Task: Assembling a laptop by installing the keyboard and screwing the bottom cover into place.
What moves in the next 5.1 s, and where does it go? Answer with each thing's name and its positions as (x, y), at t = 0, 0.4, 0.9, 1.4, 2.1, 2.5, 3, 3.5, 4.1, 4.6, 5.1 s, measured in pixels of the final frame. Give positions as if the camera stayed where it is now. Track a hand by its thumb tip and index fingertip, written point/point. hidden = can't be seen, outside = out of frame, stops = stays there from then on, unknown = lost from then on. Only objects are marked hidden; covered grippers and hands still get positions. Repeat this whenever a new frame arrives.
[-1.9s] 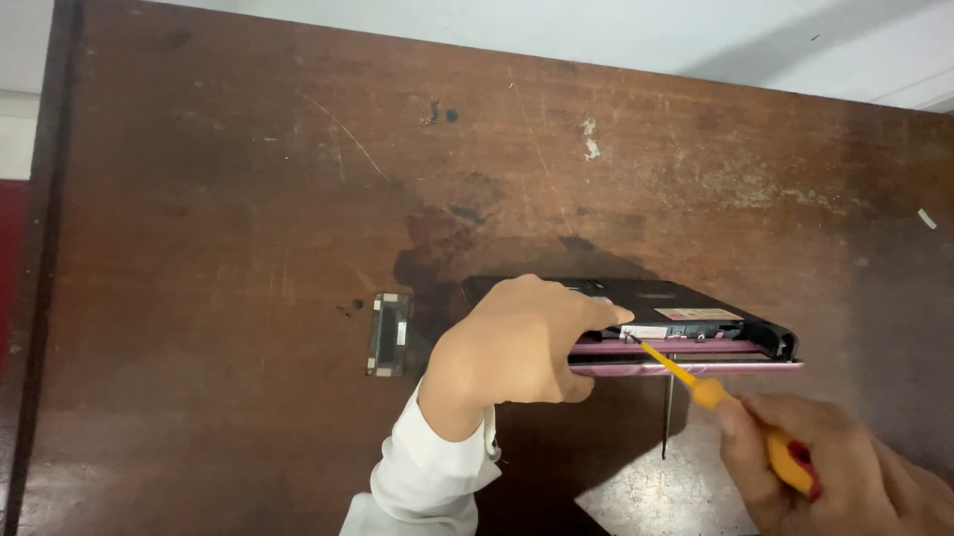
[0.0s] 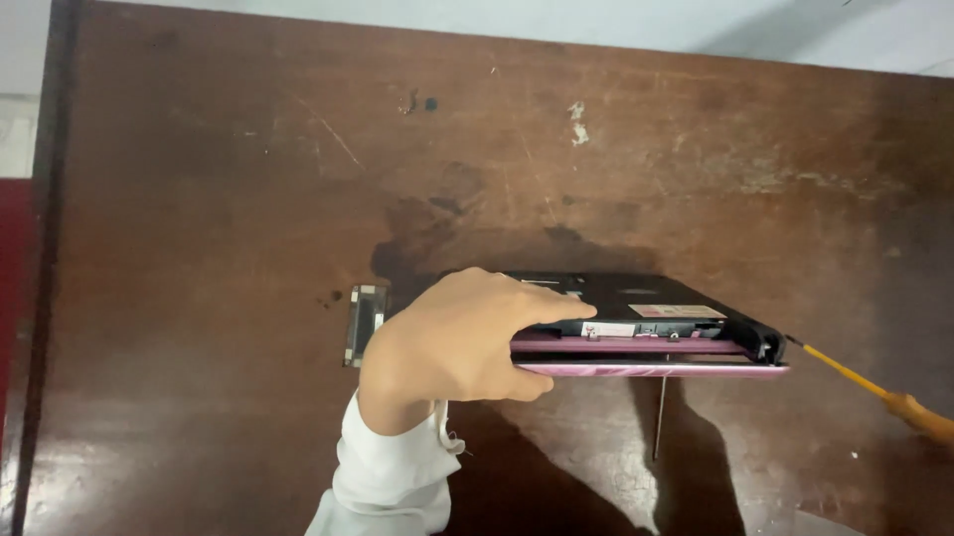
pink and black laptop: (619, 325) (621, 321) (624, 327) (607, 338) (593, 330) (614, 328) (606, 328) (601, 327) (608, 344) (585, 333) (582, 312)
yellow screwdriver with red end: hidden (796, 336) (711, 307) (701, 306) (694, 296) (688, 282) stops
left hand: (544, 379)/(590, 308) (545, 381)/(591, 313) (547, 395)/(597, 318) (552, 406)/(592, 322) (493, 394)/(417, 253) (516, 409)/(472, 281) (521, 396)/(479, 302) (520, 397)/(479, 303) (523, 405)/(474, 314) (505, 359)/(460, 310) (496, 345)/(441, 277)

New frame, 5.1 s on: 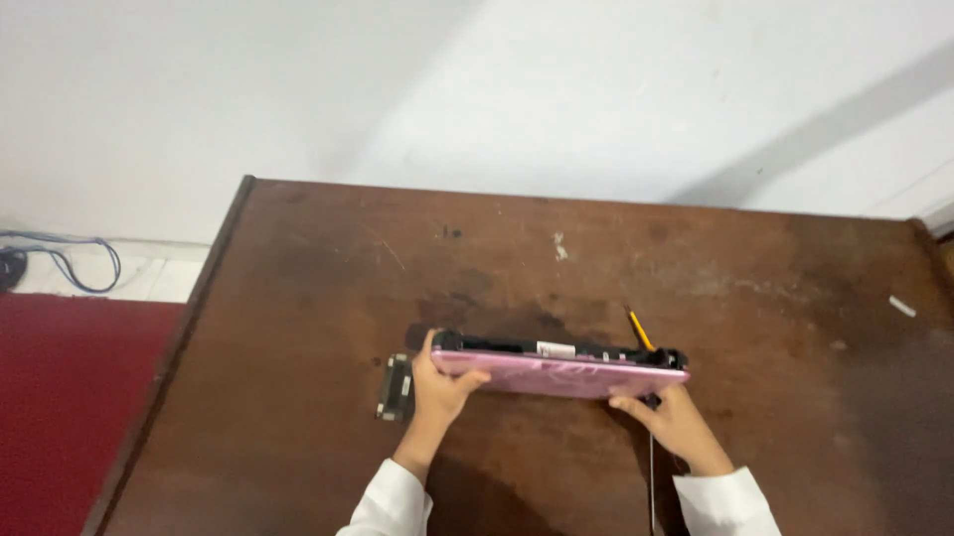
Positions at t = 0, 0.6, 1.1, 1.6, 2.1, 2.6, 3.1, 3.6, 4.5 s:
pink and black laptop: (559, 366) (551, 386) (583, 369) (601, 371) (636, 378) (666, 407) (543, 418) (525, 415) (550, 397)
left hand: (488, 378)/(453, 335) (470, 388)/(448, 374) (497, 400)/(491, 381) (534, 395)/(477, 350) (700, 515)/(645, 393) (704, 502)/(701, 440) (575, 516)/(575, 507) (481, 493)/(441, 416) (469, 453)/(449, 407)
right hand: (614, 401)/(614, 391) (610, 416)/(642, 372) (687, 385)/(689, 369) (700, 375)/(694, 367) (716, 404)/(721, 386) (714, 494)/(732, 437) (580, 528)/(575, 443) (549, 508)/(583, 441) (571, 476)/(586, 444)

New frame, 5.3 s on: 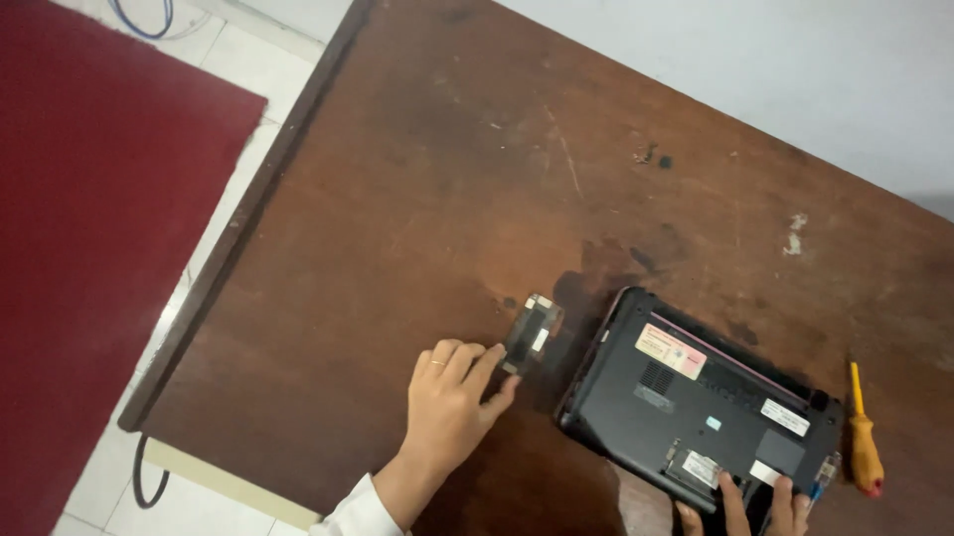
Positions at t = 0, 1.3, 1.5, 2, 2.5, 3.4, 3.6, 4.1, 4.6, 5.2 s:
yellow screwdriver with red end: (862, 435) (862, 435) (862, 435) (862, 435) (862, 435) (862, 435) (862, 435) (862, 435) (866, 423) outside
small black cover panel: (529, 333) (497, 316) (453, 309) (459, 381) (627, 456) (737, 466) (730, 467) (728, 465) (745, 471) (706, 457)
left hand: (514, 372)/(498, 352) (461, 344)/(474, 338) (434, 349)/(439, 335) (479, 406)/(477, 400) (637, 485)/(617, 499) (691, 442)/(715, 447) (685, 442)/(705, 445) (691, 447)/(702, 438) (704, 472)/(735, 460) (689, 476)/(743, 459)

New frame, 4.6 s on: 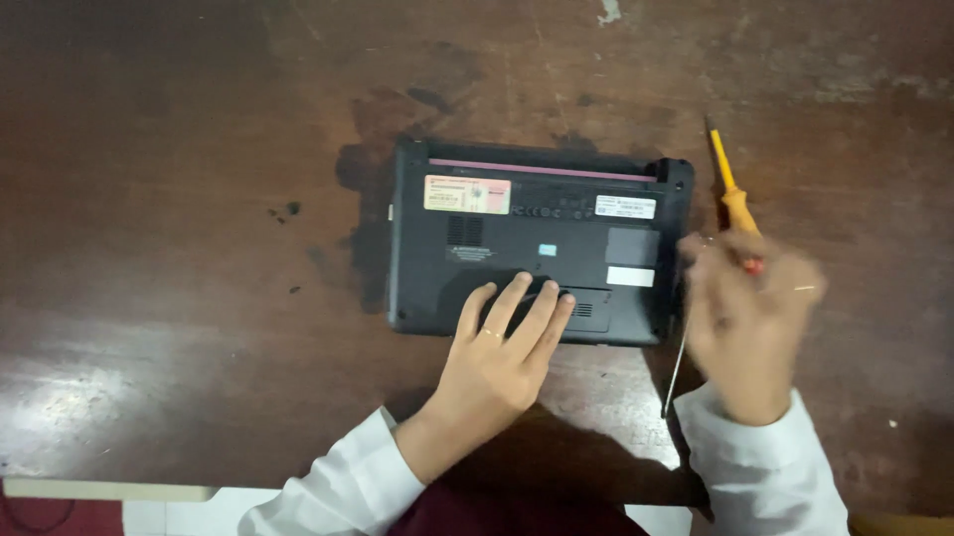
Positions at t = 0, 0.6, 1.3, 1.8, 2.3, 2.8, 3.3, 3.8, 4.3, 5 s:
yellow screwdriver with red end: (736, 207) (886, 258) (692, 326) (700, 302) (710, 305) (710, 310) (713, 332) (695, 311) stops
left hand: (533, 327)/(566, 302) (554, 332)/(591, 296) (552, 336)/(587, 291) (553, 332)/(587, 290) (552, 332)/(588, 293) (552, 329)/(590, 293) (554, 327)/(590, 293) (577, 350)/(589, 295) (557, 352)/(577, 305) (532, 373)/(546, 324)
right hand: (694, 269)/(685, 250) (911, 301)/(919, 286) (676, 355)/(706, 344) (687, 276)/(746, 330) (717, 323)/(710, 311) (711, 359)/(711, 312) (720, 406)/(727, 354) (658, 327)/(766, 367) (709, 362)/(710, 341) (698, 356)/(702, 340)

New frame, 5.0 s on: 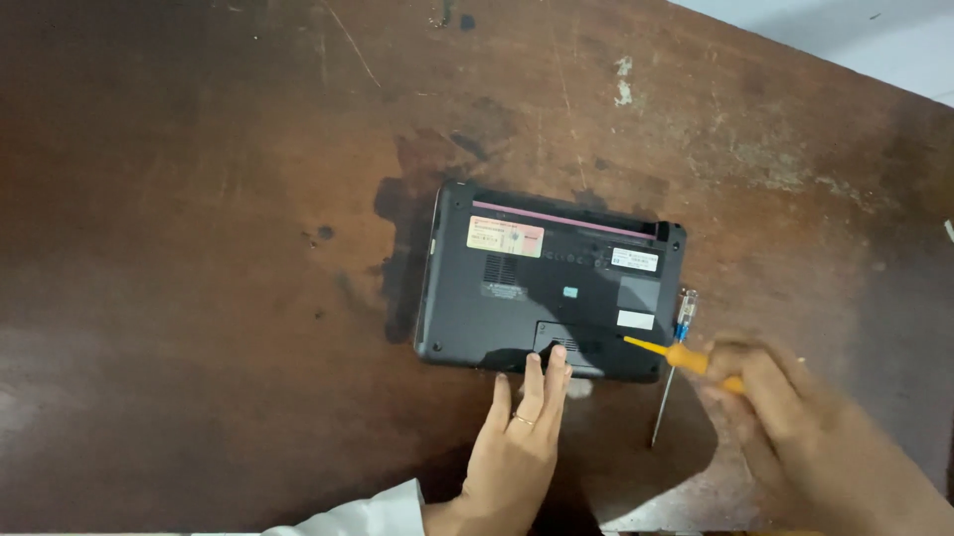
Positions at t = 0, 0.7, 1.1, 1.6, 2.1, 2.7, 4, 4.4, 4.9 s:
yellow screwdriver with red end: (693, 362) (690, 365) (703, 364) (692, 367) (695, 355) (686, 433) (621, 401) stops
left hand: (550, 413)/(566, 366) (546, 419)/(568, 374) (534, 401)/(565, 370) (538, 395)/(565, 369) (533, 396)/(563, 368) (555, 422)/(570, 379) (560, 422)/(575, 384) (549, 416)/(568, 383) (552, 419)/(570, 384)
right hand: (723, 400)/(723, 386) (712, 398)/(698, 369) (684, 395)/(732, 362) (680, 376)/(734, 373) (690, 371)/(715, 355) (673, 424)/(773, 477) (611, 401)/(655, 461) (602, 392)/(644, 447) (611, 383)/(652, 415)

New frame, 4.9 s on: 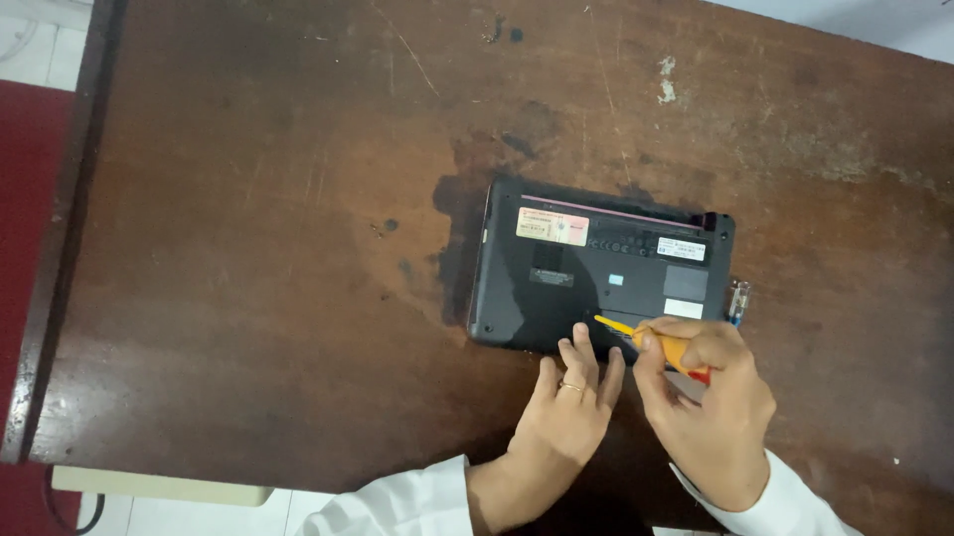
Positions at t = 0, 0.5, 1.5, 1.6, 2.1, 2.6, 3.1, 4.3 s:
yellow screwdriver with red end: (659, 344) (673, 347) (778, 375) (769, 373) (679, 377) (636, 362) (630, 325) (630, 329)
left hand: (597, 385)/(614, 351) (594, 380)/(617, 347) (594, 345)/(583, 319) (593, 347)/(583, 319) (575, 351)/(590, 326) (596, 332)/(592, 322) (579, 356)/(590, 325) (577, 361)/(590, 331)
right hand: (653, 335)/(692, 359) (664, 338)/(707, 368) (777, 363)/(849, 393) (762, 363)/(833, 386) (663, 380)/(717, 392) (621, 352)/(636, 379) (628, 341)/(646, 340) (640, 320)/(668, 332)

